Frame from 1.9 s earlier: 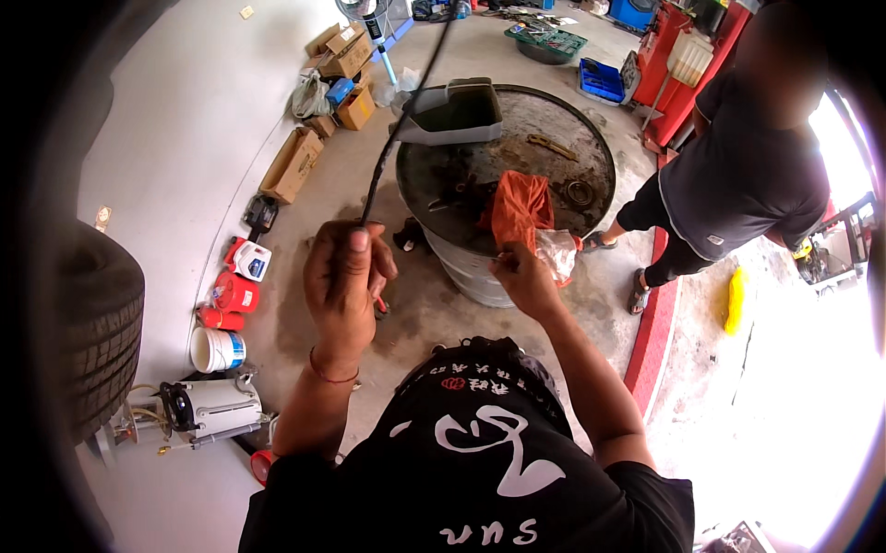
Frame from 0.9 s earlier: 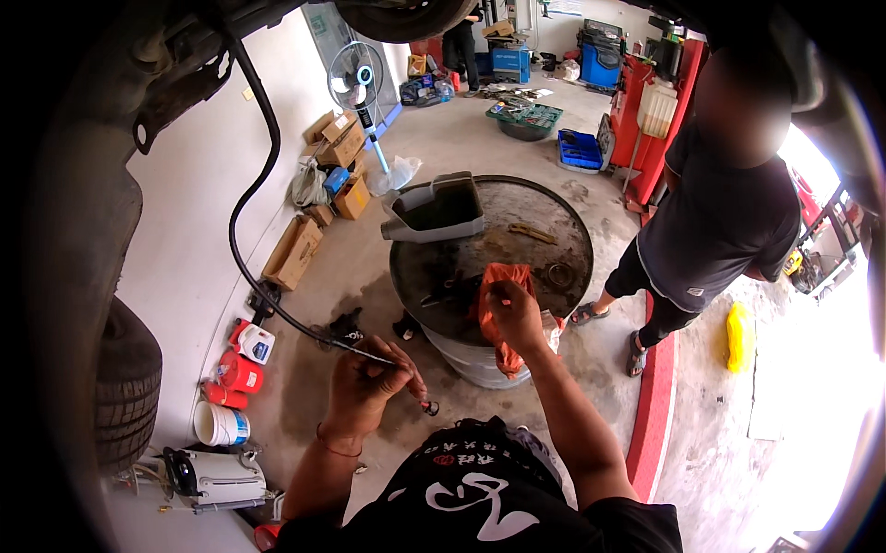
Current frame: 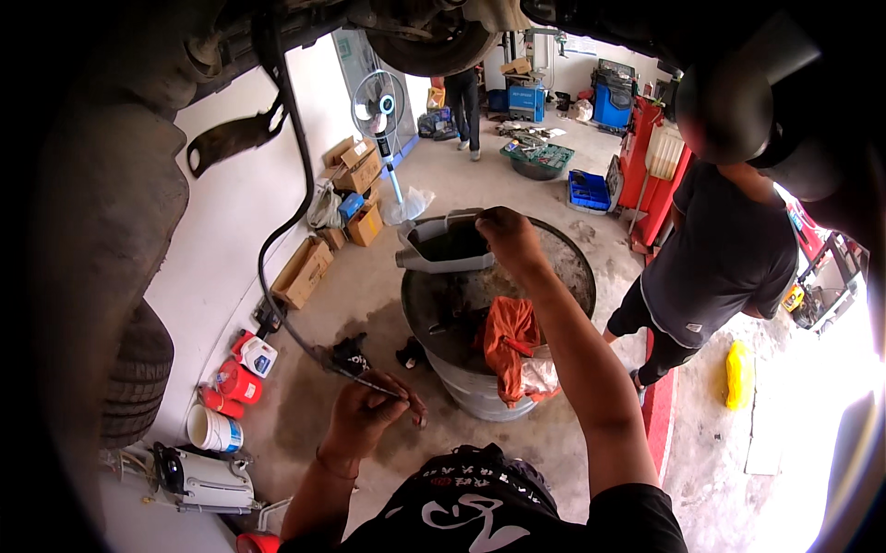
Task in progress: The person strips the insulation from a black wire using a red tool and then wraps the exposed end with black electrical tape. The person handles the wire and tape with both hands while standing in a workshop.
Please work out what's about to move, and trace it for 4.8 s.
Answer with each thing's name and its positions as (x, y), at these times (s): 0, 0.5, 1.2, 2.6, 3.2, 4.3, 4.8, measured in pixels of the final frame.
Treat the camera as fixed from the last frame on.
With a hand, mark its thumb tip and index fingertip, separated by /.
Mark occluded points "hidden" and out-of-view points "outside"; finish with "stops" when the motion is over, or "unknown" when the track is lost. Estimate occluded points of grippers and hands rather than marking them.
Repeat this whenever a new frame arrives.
black wire: (266, 256) (410, 244) (369, 230) (388, 249) (439, 281) stops
roll of black electrical tape: hidden hidden hidden hidden hidden (536, 280) (520, 380)
left hand: (403, 406)/(399, 397) (378, 397)/(385, 384) (358, 400)/(355, 380) (346, 413)/(340, 403) (405, 430)/(387, 389) (450, 482)/(455, 457) (497, 381)/(496, 366)
right hand: (478, 221)/(478, 221) (466, 226)/(468, 227) (467, 213)/(469, 208) (525, 185)/(523, 193) (571, 208)/(570, 213) (538, 291)/(536, 275) (537, 400)/(553, 359)

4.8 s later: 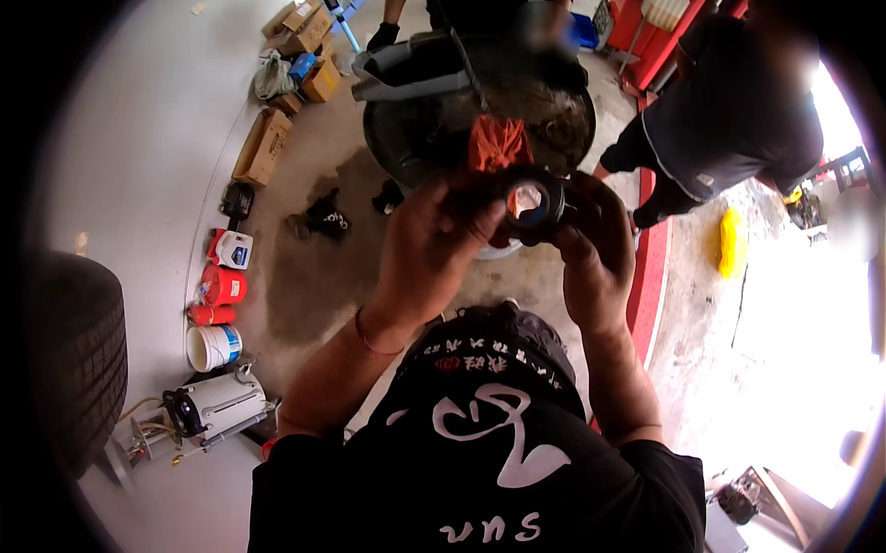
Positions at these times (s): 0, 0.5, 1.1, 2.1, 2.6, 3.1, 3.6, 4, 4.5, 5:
roll of black electrical tape: (530, 202) (507, 208) (541, 222) (552, 207) (536, 173) (509, 198) (470, 203) (471, 211) (497, 184) (578, 163)
left hand: (500, 203)/(494, 184) (483, 241)/(463, 179) (495, 239)/(498, 220) (501, 215)/(502, 209) (508, 174)/(511, 118) (509, 211)/(520, 154) (501, 210)/(466, 154) (499, 218)/(475, 169) (484, 223)/(475, 193) (535, 226)/(519, 129)
right hand: (558, 231)/(573, 175) (513, 255)/(522, 206) (499, 259)/(545, 207) (512, 238)/(553, 191) (554, 205)/(542, 162) (559, 204)/(550, 188) (539, 195)/(545, 167) (529, 196)/(521, 173) (524, 197)/(526, 164) (583, 166)/(617, 141)

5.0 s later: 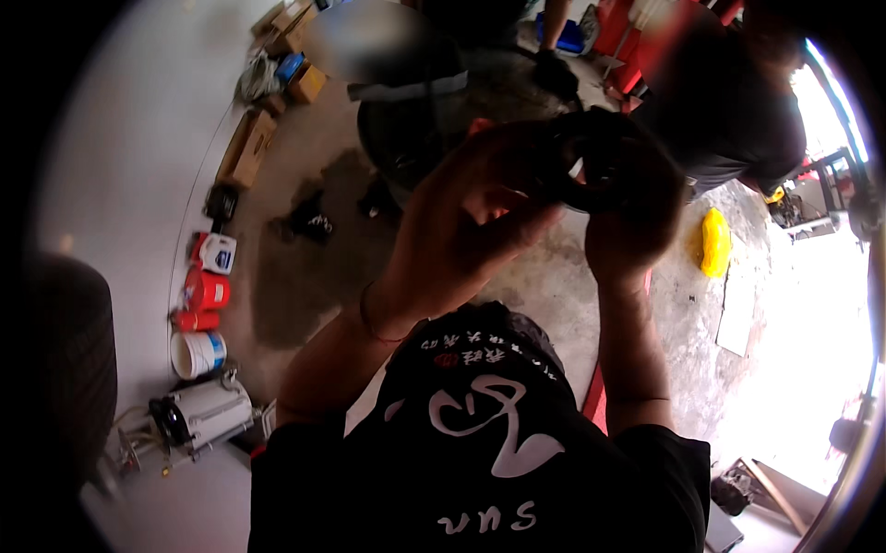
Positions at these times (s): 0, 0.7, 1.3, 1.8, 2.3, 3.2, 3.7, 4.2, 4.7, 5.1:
roll of black electrical tape: (587, 163) (516, 158) (505, 134) (490, 127) (494, 135) (485, 162) (481, 157) (478, 155) (475, 160) (495, 168)
left hand: (552, 218)/(536, 133) (503, 172)/(504, 157) (483, 130)/(493, 119) (468, 122)/(489, 107) (474, 122)/(474, 113) (476, 152)/(467, 147) (475, 150)/(481, 160) (474, 150)/(464, 151) (466, 152)/(455, 152) (492, 161)/(471, 141)
right hand: (589, 167)/(619, 145) (516, 211)/(525, 178) (533, 183)/(542, 166) (508, 252)/(518, 250) (514, 173)/(509, 172) (512, 190)/(504, 193) (506, 190)/(502, 189) (504, 187)/(500, 188) (520, 182)/(512, 185) (516, 195)/(508, 177)

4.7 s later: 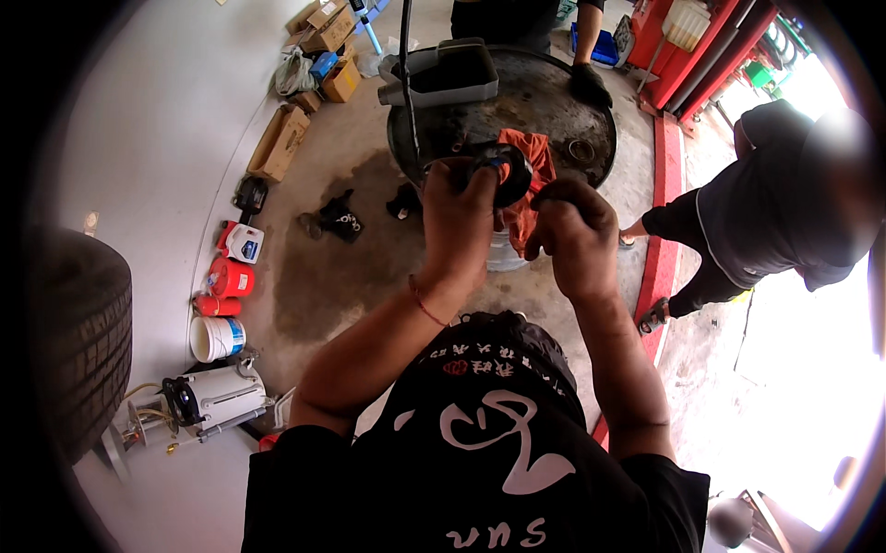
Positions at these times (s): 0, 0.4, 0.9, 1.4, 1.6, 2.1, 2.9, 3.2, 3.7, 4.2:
roll of black electrical tape: (500, 174) (518, 185) (553, 178) (560, 200) (552, 205) (559, 205) (586, 245) (592, 202) (566, 173) (534, 168)
left hand: (491, 165)/(480, 164) (516, 178)/(494, 155) (518, 213)/(507, 149) (502, 219)/(512, 187) (503, 220)/(508, 196) (503, 202)/(510, 182) (475, 147)/(475, 140) (547, 160)/(546, 150) (551, 207)/(556, 171) (520, 204)/(534, 171)
right hand: (545, 202)/(536, 203) (538, 217)/(532, 195) (579, 198)/(572, 161) (554, 230)/(573, 167) (545, 240)/(574, 168) (537, 236)/(586, 170) (605, 247)/(582, 198) (606, 212)/(609, 172) (581, 188)/(582, 160) (560, 186)/(551, 189)

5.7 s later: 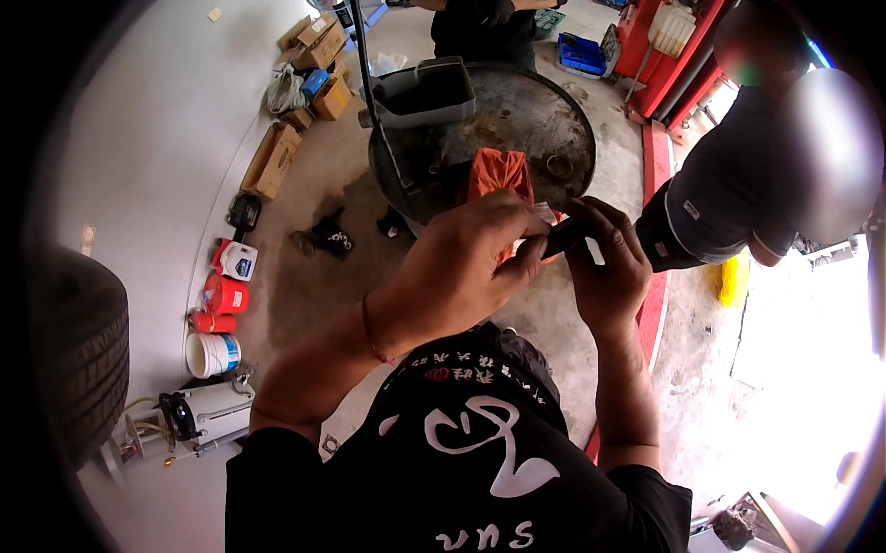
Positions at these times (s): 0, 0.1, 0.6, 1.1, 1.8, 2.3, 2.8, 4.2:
roll of black electrical tape: (561, 236) (558, 236) (588, 264) (597, 215) (618, 214) (550, 222) (547, 251) (492, 289)
left hand: (534, 246)/(544, 227) (527, 244)/(538, 229) (512, 198)/(514, 205) (510, 225)/(513, 239) (521, 232)/(512, 227) (528, 220)/(534, 204) (519, 264)/(514, 222) (479, 333)/(489, 264)
right hand: (569, 228)/(576, 201) (566, 231)/(573, 204) (588, 258)/(608, 231) (599, 222)/(586, 212) (629, 211)/(614, 206) (542, 257)/(548, 240) (542, 270)/(540, 227) (517, 310)/(527, 253)

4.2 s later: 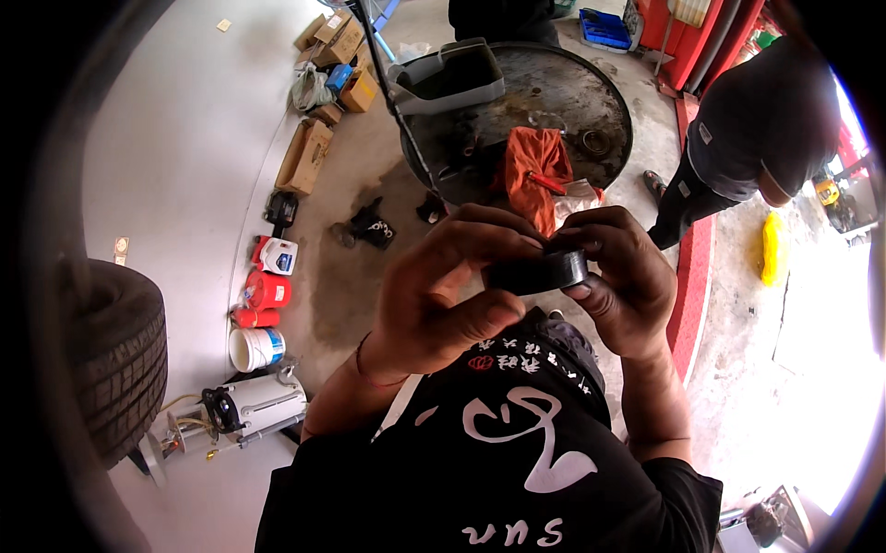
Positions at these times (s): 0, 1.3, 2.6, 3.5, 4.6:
roll of black electrical tape: (536, 270) (531, 287) (510, 297) (525, 287) (552, 283)
left hand: (522, 317)/(531, 243) (515, 304)/(513, 255) (504, 322)/(483, 273) (525, 314)/(531, 262) (532, 324)/(533, 291)
right hand: (562, 291)/(571, 231) (564, 251)/(527, 245) (534, 309)/(510, 264) (536, 304)/(528, 244) (564, 302)/(543, 249)

